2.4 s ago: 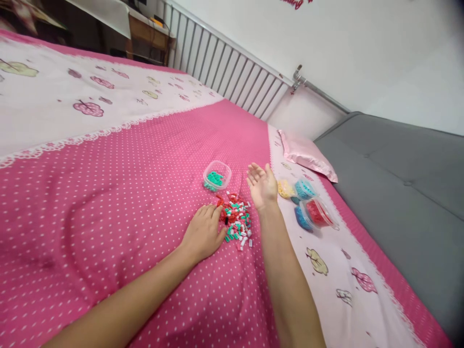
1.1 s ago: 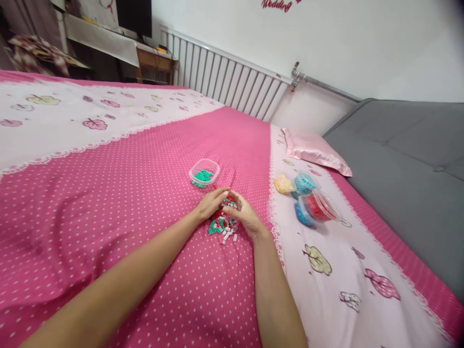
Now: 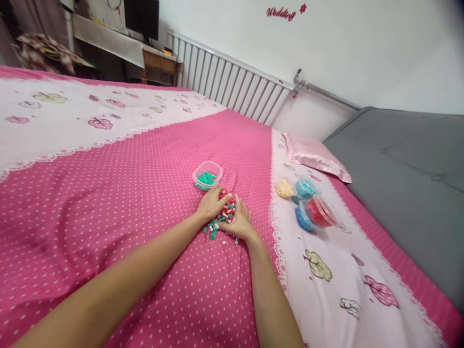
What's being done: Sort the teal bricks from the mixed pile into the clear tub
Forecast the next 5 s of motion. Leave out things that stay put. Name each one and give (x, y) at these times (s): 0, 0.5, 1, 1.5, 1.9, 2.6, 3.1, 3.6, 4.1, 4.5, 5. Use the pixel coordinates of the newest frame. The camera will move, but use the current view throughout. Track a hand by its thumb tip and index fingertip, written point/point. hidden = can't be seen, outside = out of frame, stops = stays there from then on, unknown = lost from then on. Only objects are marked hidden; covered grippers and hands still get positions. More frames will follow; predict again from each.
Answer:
left hand: (231, 195)/(228, 189) (213, 194)/(220, 192) (196, 195)/(207, 190) (205, 208)/(210, 198) (214, 234)/(215, 207) (216, 235)/(217, 208) (215, 240)/(219, 211) (220, 246)/(226, 218) (235, 239)/(237, 216) stops
right hand: (215, 224)/(232, 194) (225, 215)/(234, 187) (244, 199)/(246, 195) (233, 199)/(226, 198) (233, 199)/(225, 203) (231, 198)/(224, 202) (248, 195)/(230, 196) (236, 190)/(233, 195) (247, 204)/(242, 199) (241, 206)/(236, 203) (236, 208)/(233, 206)

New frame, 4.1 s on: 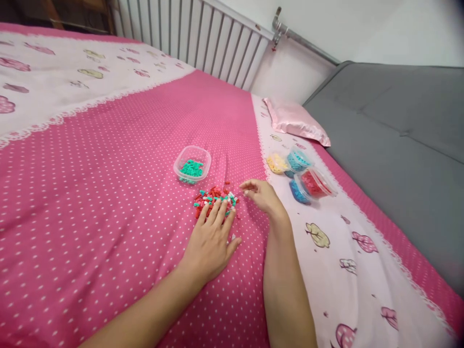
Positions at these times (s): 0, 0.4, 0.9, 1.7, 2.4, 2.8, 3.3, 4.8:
handful of teal bricks: hidden hidden hidden hidden hidden hidden (249, 195) (253, 185)
left hand: (241, 239)/(238, 211) (240, 237)/(236, 212) (239, 237)/(236, 212) (232, 236)/(234, 211) (228, 229)/(221, 204) stops
right hand: (245, 193)/(239, 189) (238, 196)/(232, 195) (233, 200)/(230, 198) (252, 176)/(258, 172) (235, 201)/(232, 200) (234, 206)/(229, 200) (236, 197)/(235, 195) (263, 176)/(258, 171)

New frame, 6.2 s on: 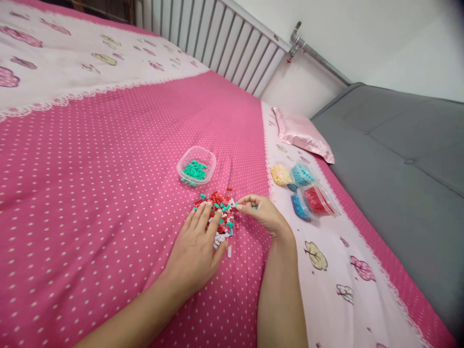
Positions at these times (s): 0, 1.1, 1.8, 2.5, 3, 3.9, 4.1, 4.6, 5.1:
handful of teal bricks: (255, 206) (246, 204) hidden hidden hidden hidden hidden (253, 196) (255, 194)
right hand: (236, 207)/(238, 206) (225, 205)/(228, 202) (245, 197)/(245, 197) (231, 213)/(235, 210) (244, 200)/(243, 199) (236, 203)/(240, 205) (236, 200)/(240, 200) (256, 182)/(257, 182) (267, 181)/(263, 181)

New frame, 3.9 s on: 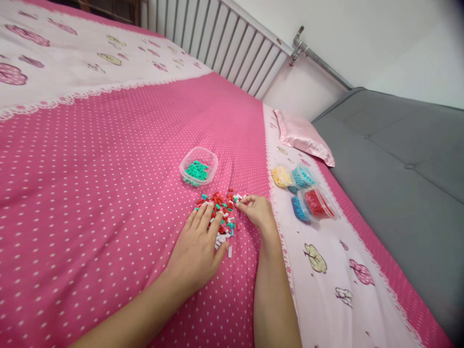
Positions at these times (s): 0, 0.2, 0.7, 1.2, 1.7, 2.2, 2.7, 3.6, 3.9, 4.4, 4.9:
handful of teal bricks: hidden hidden (254, 198) (256, 195) (257, 199) (253, 197) (249, 196) (239, 201) (236, 202) (248, 198) (245, 205)
right hand: (237, 204)/(241, 206) (238, 201)/(241, 201) (258, 184)/(258, 184) (268, 182)/(264, 182) (242, 194)/(243, 191) (233, 201)/(235, 201) (249, 184)/(253, 185) (241, 192)/(240, 191) (219, 201)/(215, 196) (240, 197)/(237, 193) (230, 204)/(228, 205)

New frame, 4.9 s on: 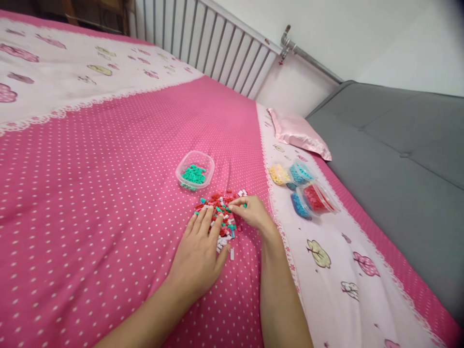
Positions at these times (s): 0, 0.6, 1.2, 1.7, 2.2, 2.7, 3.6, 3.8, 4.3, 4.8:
handful of teal bricks: (244, 206) (246, 204) (248, 194) (245, 201) (243, 208) (245, 203) (250, 197) (248, 199) (237, 206) (248, 201)
right hand: (229, 206)/(228, 207) (231, 202)/(229, 201) (253, 183)/(248, 180) (242, 187)/(240, 189) (234, 214)/(225, 208) (229, 208)/(226, 201) (247, 183)/(246, 183) (230, 198)/(231, 193) (225, 209)/(222, 206) (231, 201)/(233, 200)

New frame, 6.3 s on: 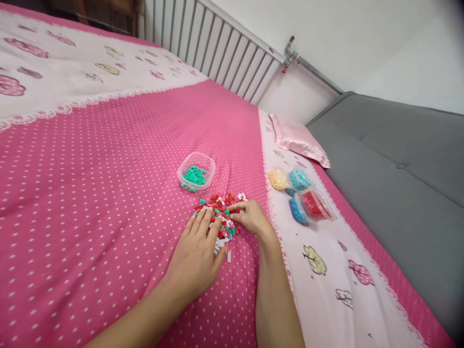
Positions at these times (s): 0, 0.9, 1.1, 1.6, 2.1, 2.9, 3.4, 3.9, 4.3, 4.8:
handful of teal bricks: hidden (249, 204) (251, 203) (256, 202) hidden hidden (253, 207) (255, 203) (253, 202) (227, 205)
right hand: (229, 216)/(225, 211) (231, 202)/(234, 201) (236, 195)/(238, 193) (252, 187)/(253, 186) (242, 190)/(241, 192) (228, 209)/(229, 209) (243, 188)/(248, 193) (255, 183)/(254, 185) (258, 188)/(259, 183) (241, 187)/(231, 186)

